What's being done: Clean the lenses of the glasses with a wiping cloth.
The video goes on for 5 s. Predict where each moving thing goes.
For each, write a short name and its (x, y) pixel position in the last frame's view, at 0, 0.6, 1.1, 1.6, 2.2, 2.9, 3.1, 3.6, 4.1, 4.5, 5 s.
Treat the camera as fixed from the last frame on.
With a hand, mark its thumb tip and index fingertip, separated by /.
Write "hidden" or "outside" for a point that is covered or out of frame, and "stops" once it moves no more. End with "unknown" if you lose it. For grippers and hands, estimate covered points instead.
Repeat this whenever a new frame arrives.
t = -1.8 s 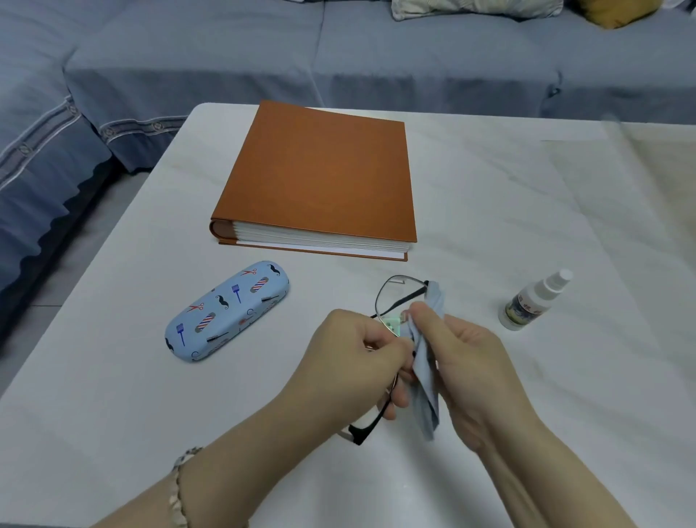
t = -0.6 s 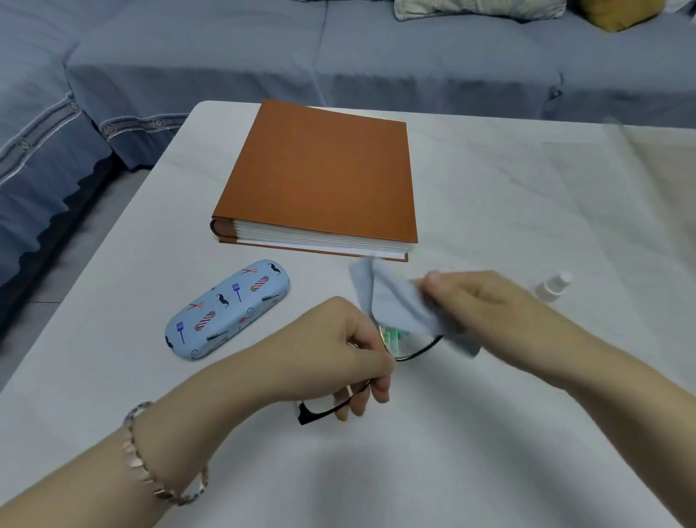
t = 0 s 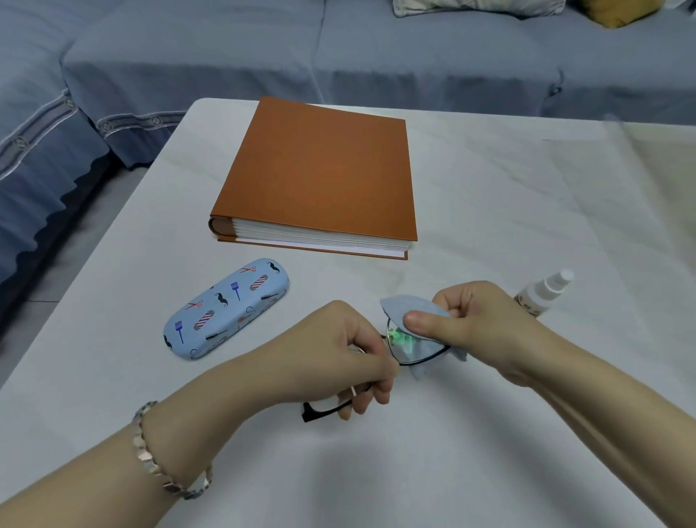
black-framed glasses: (383, 363) (382, 359) (368, 329) (383, 352) (332, 322) (365, 294) (322, 261) (354, 293) (324, 336) (298, 344) (298, 344)
light blue wiping cloth: (419, 323) (423, 301) (464, 298) (394, 306) (471, 340) (409, 337) (451, 350) (406, 359) (430, 349) (426, 334) (410, 348)
left hand: (390, 367)/(389, 397) (393, 368)/(389, 398) (381, 328)/(390, 358) (396, 349)/(410, 374) (350, 319)/(341, 348) (397, 294)/(398, 316) (342, 245)/(360, 266) (370, 274)/(384, 298) (329, 339)/(324, 352) (407, 322)/(408, 319) (382, 296)/(375, 278)
right hand: (390, 318)/(429, 336) (427, 305)/(402, 318) (497, 272)/(458, 297) (384, 313)/(385, 312) (478, 308)/(470, 309) (386, 307)/(380, 290) (434, 305)/(414, 314) (394, 317)/(368, 298) (429, 321)/(420, 312) (430, 287)/(421, 327) (446, 327)/(439, 298)

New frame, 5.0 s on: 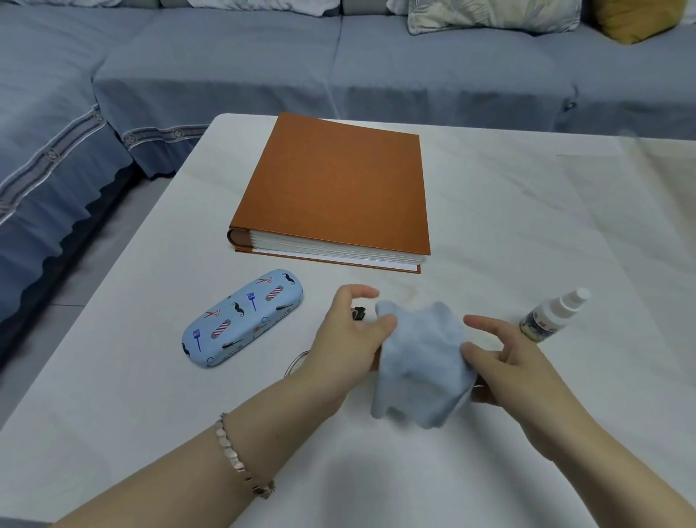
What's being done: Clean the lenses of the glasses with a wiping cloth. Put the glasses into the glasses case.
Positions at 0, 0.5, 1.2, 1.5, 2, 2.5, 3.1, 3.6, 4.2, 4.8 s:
black-framed glasses: (324, 351) (324, 351) (324, 351) (324, 351) (324, 351) (327, 360) (328, 367) (363, 367) (371, 365) (322, 328)
light blue wiping cloth: (423, 363) (442, 353) (448, 349) (466, 352) stops
blue patterned glasses case: (242, 317) (242, 317) (245, 311) (274, 310) (355, 319) (315, 308) (199, 336) (245, 333) (269, 343) (291, 335)
left hand: (396, 310)/(389, 292) (432, 325)/(429, 324) (271, 322)/(250, 285) (310, 289)/(284, 274) (375, 288)/(359, 289) (309, 298)/(314, 274) (218, 306)/(205, 281) (263, 304)/(249, 280) (281, 315)/(269, 295) (316, 315)/(297, 291)
right hand: (459, 343)/(452, 314) (449, 367)/(459, 375) (438, 342)/(430, 316) (354, 328)/(354, 312) (380, 325)/(364, 287) (364, 310)/(335, 307) (356, 372)/(354, 365) (379, 384)/(393, 384) (381, 386)/(393, 378) (299, 347)/(305, 343)

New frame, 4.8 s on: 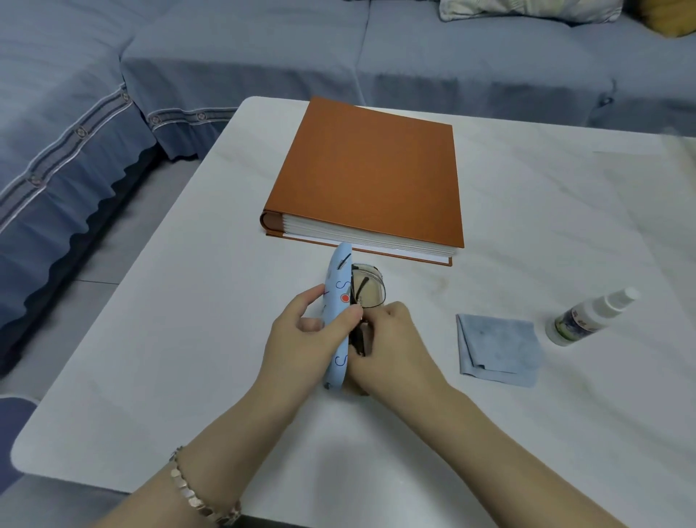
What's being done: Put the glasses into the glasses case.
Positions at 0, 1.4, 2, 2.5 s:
black-framed glasses: (365, 314) (391, 313) (399, 323) hidden
blue patterned glasses case: (349, 318) (379, 310) (389, 322) (380, 311)
left hand: (357, 301)/(335, 276) (368, 279)/(375, 256) (384, 295)/(377, 263) (386, 331)/(372, 272)
right hand: (337, 332)/(342, 329) (419, 285)/(397, 259) (424, 288)/(405, 258) (396, 299)/(402, 267)

